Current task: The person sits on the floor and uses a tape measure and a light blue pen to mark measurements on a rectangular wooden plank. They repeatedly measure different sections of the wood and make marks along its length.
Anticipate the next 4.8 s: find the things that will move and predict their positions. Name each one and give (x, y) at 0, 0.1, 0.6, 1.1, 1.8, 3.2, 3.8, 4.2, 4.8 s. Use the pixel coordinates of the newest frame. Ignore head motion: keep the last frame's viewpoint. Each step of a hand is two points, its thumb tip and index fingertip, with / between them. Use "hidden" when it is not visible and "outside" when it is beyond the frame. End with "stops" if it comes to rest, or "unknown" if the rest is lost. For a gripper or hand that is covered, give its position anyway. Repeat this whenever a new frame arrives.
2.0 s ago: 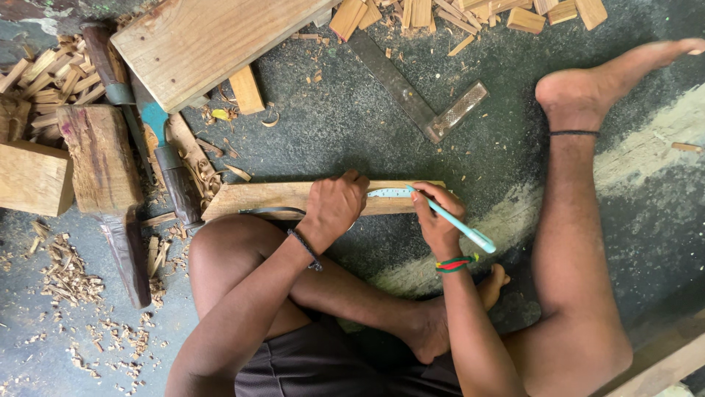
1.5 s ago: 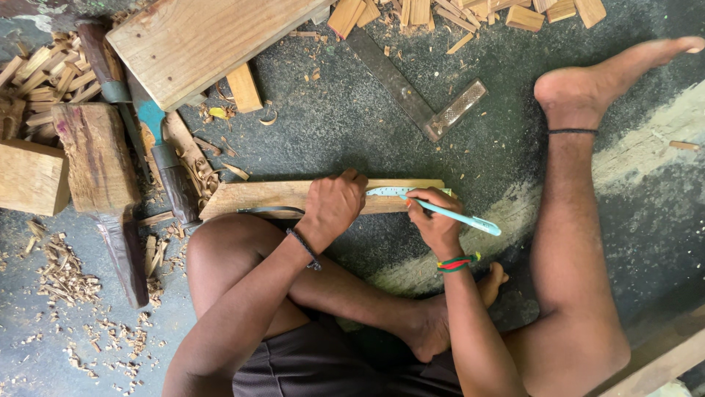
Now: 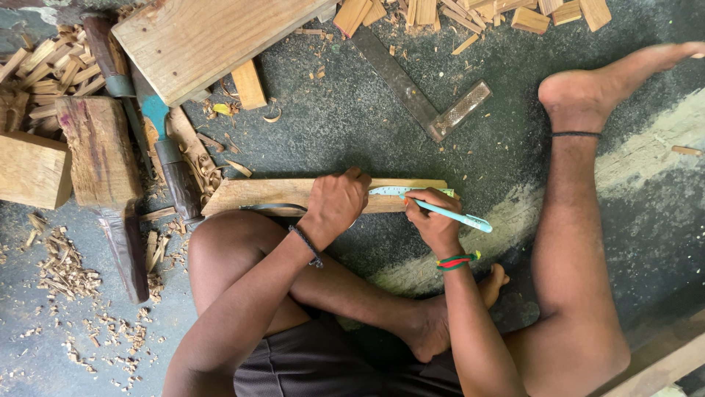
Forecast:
light blue pen: (448, 213) (448, 213) (449, 212) (449, 211) (449, 209) (448, 206) (536, 230) (426, 191) (531, 175)
white and blue tape measure: (361, 202) (361, 201) (361, 202) (361, 202) (361, 202) (359, 201) (313, 197) (310, 214) (319, 146)
narrow wooden plank with angled end: (328, 196) (328, 196) (328, 195) (329, 196) (329, 195) (328, 193) (334, 198) (337, 188) (352, 137)
left hand: (363, 188)/(358, 187) (363, 189)/(358, 186) (364, 189)/(360, 187) (363, 187)/(360, 187) (363, 186)/(360, 187) (364, 185)/(360, 186) (317, 165)/(315, 160) (318, 183)/(320, 176) (329, 129)/(326, 132)
right hand: (409, 200)/(408, 193) (409, 200)/(408, 193) (409, 199)/(408, 193) (410, 199)/(408, 193) (411, 198)/(408, 192) (409, 199)/(408, 195) (534, 189)/(535, 172) (407, 175)/(424, 156) (516, 146)/(526, 138)

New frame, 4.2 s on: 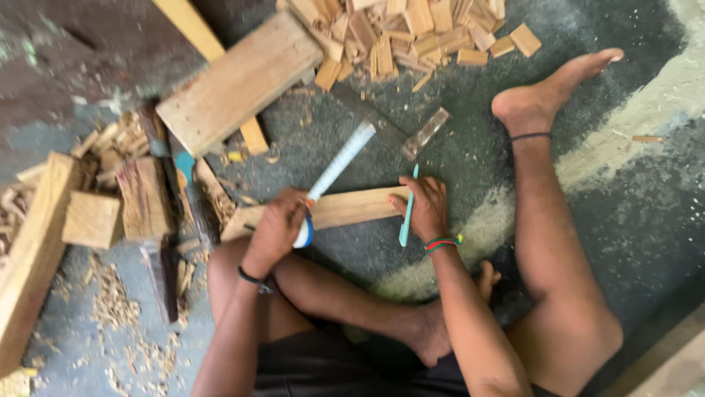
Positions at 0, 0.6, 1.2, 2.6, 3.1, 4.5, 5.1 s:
light blue pen: (410, 205) (496, 173) (438, 182) (464, 195) (454, 187) stops
white and blue tape measure: (302, 229) (310, 179) (280, 209) (324, 200) stops
narrow wooden plank with angled end: (328, 211) (337, 169) (338, 184) (354, 187) (348, 189) stops
left hand: (305, 203)/(307, 197) (317, 165)/(316, 167) (294, 184)/(294, 180) (347, 186)/(349, 186) stops
right hand: (391, 194)/(401, 175) (475, 151)/(483, 143) (432, 165)/(437, 160) (447, 179)/(452, 166) (435, 174)/(437, 160) (436, 174)/(434, 165) (432, 173)/(431, 163)

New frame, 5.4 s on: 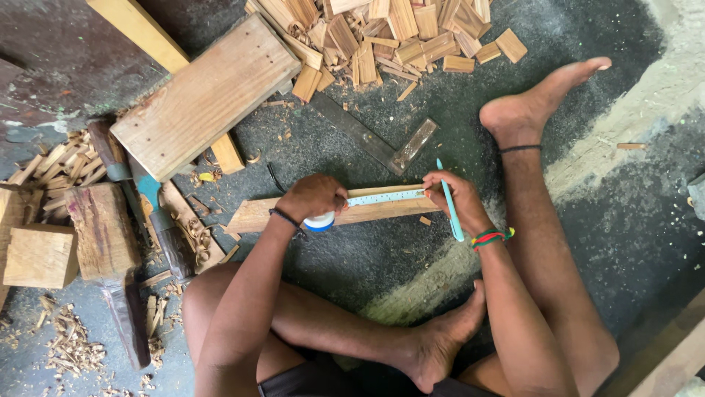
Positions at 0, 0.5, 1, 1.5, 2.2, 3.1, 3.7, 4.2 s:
white and blue tape measure: (319, 221) (319, 220) (321, 220) (320, 221) (319, 221) (219, 230) (220, 228) (219, 234)
left hand: (341, 205)/(343, 209) (340, 207)/(342, 211) (342, 206)/(343, 210) (341, 207)/(342, 211) (343, 204)/(338, 200) (241, 209)/(233, 205) (240, 208)/(237, 204) (242, 214)/(240, 213)
right hand: (427, 192)/(426, 180) (427, 193)/(423, 185) (427, 194)/(424, 184) (426, 195)/(423, 187) (430, 194)/(434, 191) (434, 192)/(439, 188) stops

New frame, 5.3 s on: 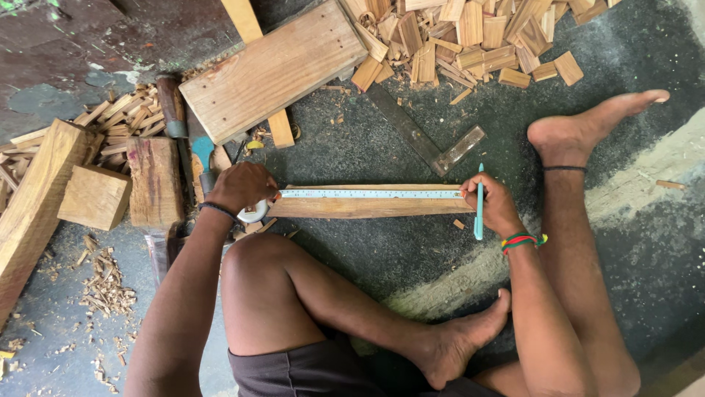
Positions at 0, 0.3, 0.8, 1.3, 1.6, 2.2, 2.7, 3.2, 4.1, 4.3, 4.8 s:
light blue pen: (479, 203) (480, 203) (480, 204) (486, 202) (504, 200) (538, 199) (518, 219) (454, 219) (386, 226) (366, 222) (364, 214)
right hand: (466, 194)/(470, 191) (465, 194)/(470, 191) (465, 195)/(471, 192) (469, 194)/(472, 190) (484, 180)/(480, 178) (546, 180)/(515, 164) (484, 186)/(471, 187) (416, 190)/(417, 184) (351, 211)/(351, 204) (332, 212)/(331, 200) (331, 208)/(330, 201)

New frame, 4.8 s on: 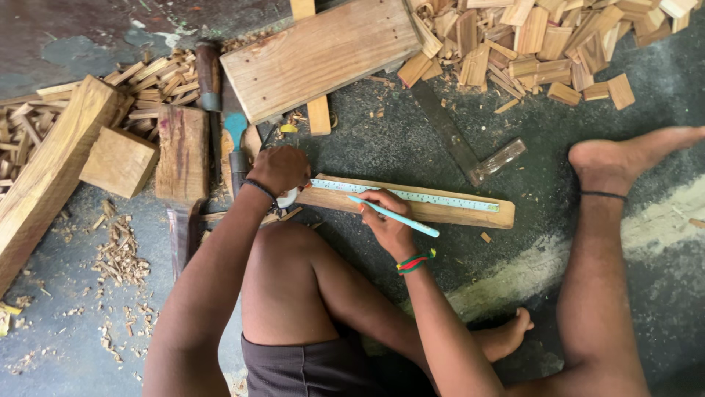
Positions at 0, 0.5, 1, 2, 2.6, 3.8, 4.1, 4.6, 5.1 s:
light blue pen: (394, 216) (394, 217) (378, 213) (367, 214) (366, 213) stops
right hand: (361, 205)/(360, 198) (361, 207)/(361, 201) (348, 202)/(349, 195) (337, 203)/(337, 197) stops

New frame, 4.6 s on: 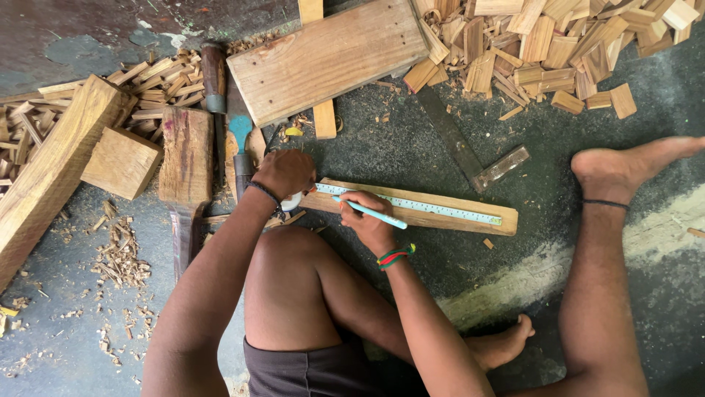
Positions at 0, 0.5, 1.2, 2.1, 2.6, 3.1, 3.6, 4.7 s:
light blue pen: (371, 213) (370, 211) (371, 210) (371, 209) (372, 208) (459, 225) (498, 217) (484, 252)
white and blue tape measure: (291, 201) (291, 201) (291, 200) (292, 200) (292, 199) (294, 205) (343, 233) (337, 233)
narrow wooden plank with angled end: (410, 208) (410, 208) (410, 208) (410, 208) (410, 208) (410, 208) (456, 219) (469, 223)
left hand: (311, 189)/(306, 190) (311, 188)/(306, 189) (310, 188)/(306, 190) (310, 188)/(308, 190) (312, 190)/(307, 189) (317, 190)/(310, 192) (367, 219)/(358, 214) (368, 216)/(369, 207)
right hand: (341, 204)/(341, 198) (340, 203)/(340, 197) (342, 201)/(341, 195) (342, 202)/(341, 196) (343, 203)/(342, 197) (454, 201)/(454, 185) (498, 200)/(499, 195) (467, 233)/(474, 229)

